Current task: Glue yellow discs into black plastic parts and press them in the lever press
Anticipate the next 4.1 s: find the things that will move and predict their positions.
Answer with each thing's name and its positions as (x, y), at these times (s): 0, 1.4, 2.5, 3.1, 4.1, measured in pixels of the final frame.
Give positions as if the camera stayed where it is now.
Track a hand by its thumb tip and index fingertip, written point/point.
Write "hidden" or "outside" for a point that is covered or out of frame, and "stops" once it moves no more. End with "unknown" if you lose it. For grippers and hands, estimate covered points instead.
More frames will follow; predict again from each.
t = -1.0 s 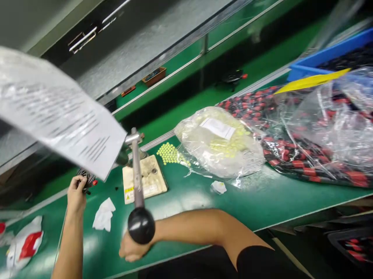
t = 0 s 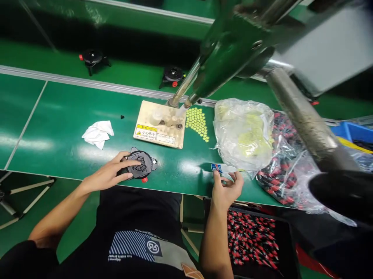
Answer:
white glue bottle with blue label: (224, 170) (192, 157) (203, 166) (183, 164) (186, 167)
left hand: (132, 173)/(140, 165) (149, 161)/(153, 156) stops
right hand: (216, 170)/(233, 170) (201, 154)/(189, 154) (201, 159)/(192, 159) (171, 157)/(175, 154) (174, 159)/(178, 156)

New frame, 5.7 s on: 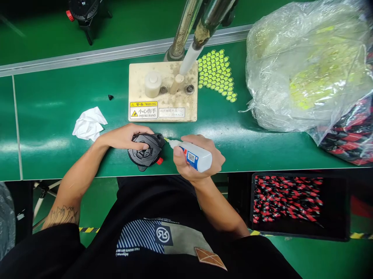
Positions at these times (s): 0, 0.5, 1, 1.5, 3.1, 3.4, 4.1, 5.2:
white glue bottle with blue label: (193, 156) (211, 157) (204, 154) (200, 156) hidden hidden (252, 139) (258, 141)
left hand: (148, 148)/(155, 140) (147, 150)/(155, 143) (148, 151)/(155, 144) (147, 151)/(154, 144) (150, 147)/(155, 138) (149, 153)/(155, 139) (149, 145)/(152, 137) (126, 105)/(124, 116)
right hand: (172, 147)/(180, 139) (187, 149)/(192, 142) (181, 146)/(184, 142) (179, 148)/(182, 144) unknown

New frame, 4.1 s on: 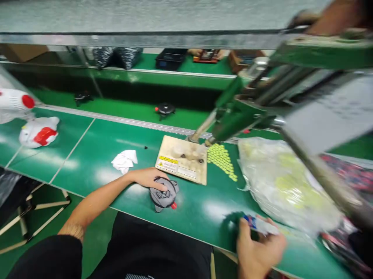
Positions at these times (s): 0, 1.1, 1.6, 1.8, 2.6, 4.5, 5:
black round plastic part with red knob: (164, 193) (166, 191) (166, 191) (166, 191) (166, 191) (188, 147) (186, 147)
metal press lever with black knob: hidden (354, 199) (354, 199) (354, 199) (354, 199) (354, 199) (291, 176)
left hand: (169, 191)/(171, 186) (160, 154)/(154, 160) (159, 155)/(151, 162) (159, 155)/(152, 162) (160, 155)/(152, 162) (186, 145)/(189, 137) (186, 149)/(189, 138)

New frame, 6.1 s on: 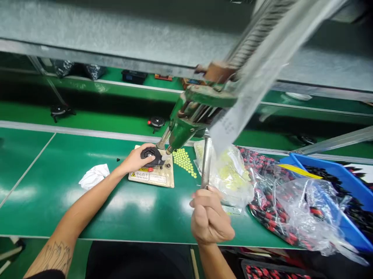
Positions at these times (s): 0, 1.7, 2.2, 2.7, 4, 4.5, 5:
black round plastic part with red knob: (156, 122) hidden hidden (113, 187) hidden hidden (139, 197)
white glue bottle with blue label: (213, 208) (213, 208) (213, 208) (212, 206) (181, 200) (188, 202) (191, 204)
metal press lever with black knob: (206, 172) hidden (236, 175) stops
right hand: (200, 201)/(199, 219) (174, 207)/(176, 214) (189, 217)/(186, 218) (208, 206)/(217, 201) (175, 212)/(175, 195) (184, 217)/(183, 196) (195, 212)/(185, 195)

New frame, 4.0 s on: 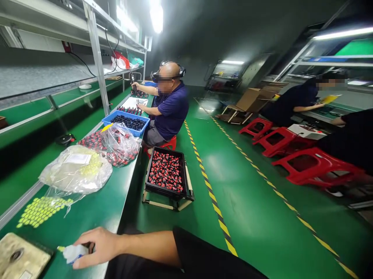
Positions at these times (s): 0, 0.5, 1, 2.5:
white glue bottle with blue label: (75, 253) (77, 245) (81, 242) (96, 229)
right hand: outside/(72, 255) (76, 272)/(76, 244) (79, 249)/(76, 240) (92, 237)/(94, 228)

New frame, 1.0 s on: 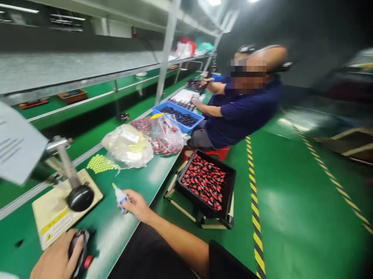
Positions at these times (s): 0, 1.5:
black round plastic part with red knob: (79, 253) (76, 268)
white glue bottle with blue label: (121, 199) (132, 196)
left hand: (79, 237)/(80, 237) (78, 252)/(87, 238)
right hand: (121, 204)/(118, 196) (129, 201)/(130, 194)

